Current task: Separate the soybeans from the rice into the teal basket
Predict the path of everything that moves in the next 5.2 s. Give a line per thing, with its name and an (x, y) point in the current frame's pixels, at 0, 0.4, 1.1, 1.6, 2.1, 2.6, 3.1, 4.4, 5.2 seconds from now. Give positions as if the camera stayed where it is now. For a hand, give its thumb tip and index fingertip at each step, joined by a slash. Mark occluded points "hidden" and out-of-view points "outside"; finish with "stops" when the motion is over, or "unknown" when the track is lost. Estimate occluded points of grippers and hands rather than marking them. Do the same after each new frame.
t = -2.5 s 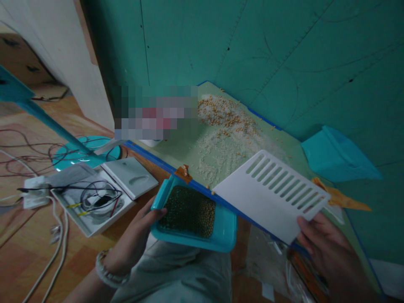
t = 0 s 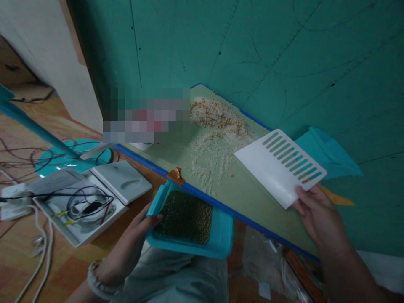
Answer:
white slotted plastic scraper: (281, 167) (273, 160) (275, 164) (272, 169) (271, 168) (269, 172) (269, 179) (263, 184) (263, 186)
left hand: (162, 210)/(170, 201) (163, 215)/(171, 203) (164, 215)/(171, 200) (165, 216)/(171, 201) stops
right hand: (292, 185)/(293, 182) (286, 177)/(287, 177) (289, 185)/(288, 181) (288, 187)/(287, 184) (286, 186)/(285, 183) (285, 189)/(284, 185) (285, 196)/(282, 193) (283, 201)/(278, 198) (283, 203)/(277, 199)

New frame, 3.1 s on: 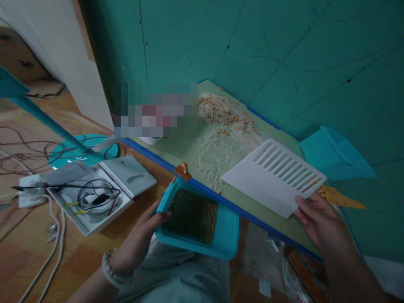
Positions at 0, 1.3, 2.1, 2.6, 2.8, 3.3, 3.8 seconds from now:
white slotted plastic scraper: (275, 177) (269, 182) (269, 184) (275, 181) (275, 181) (272, 185) (272, 187)
right hand: (292, 194)/(289, 191) (290, 200)/(284, 197) (289, 201)/(283, 197) (294, 201)/(290, 195) (293, 200)/(290, 195) (291, 201)/(288, 197) (291, 204)/(287, 198)

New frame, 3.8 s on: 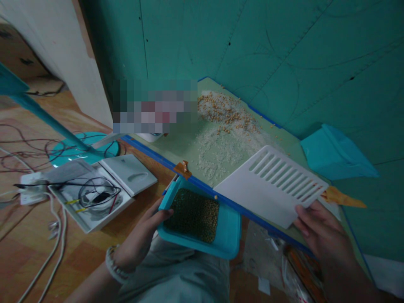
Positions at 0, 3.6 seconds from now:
white slotted plastic scraper: (273, 185) (249, 123)
left hand: (173, 208)/(180, 193) (169, 204)/(165, 191)
right hand: (292, 202)/(288, 197) (265, 138)/(261, 137)

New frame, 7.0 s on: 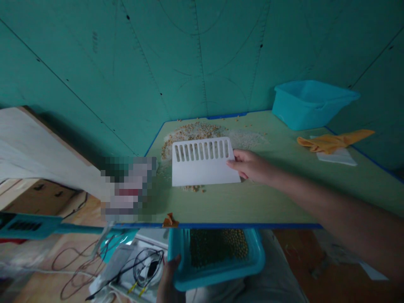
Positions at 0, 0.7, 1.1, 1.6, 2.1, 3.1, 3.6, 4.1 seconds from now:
white slotted plastic scraper: (205, 162) (201, 171) (201, 177) (206, 193) (209, 196) (212, 172) (213, 183) (213, 170)
right hand: (225, 164)/(226, 166) (224, 171)/(226, 173) (224, 175)/(227, 177) (233, 202)/(237, 202) (241, 206)/(245, 206) (235, 173)/(236, 172) (236, 183)/(239, 180) (238, 173)/(238, 170)

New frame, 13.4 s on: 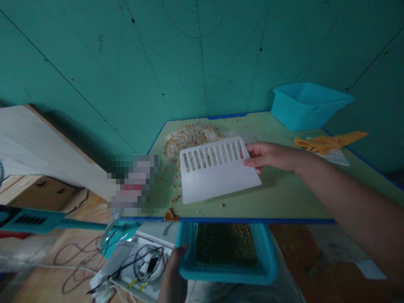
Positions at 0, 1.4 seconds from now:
white slotted plastic scraper: (218, 170) (234, 184)
right hand: (241, 168)/(240, 164) (261, 182)/(261, 179)

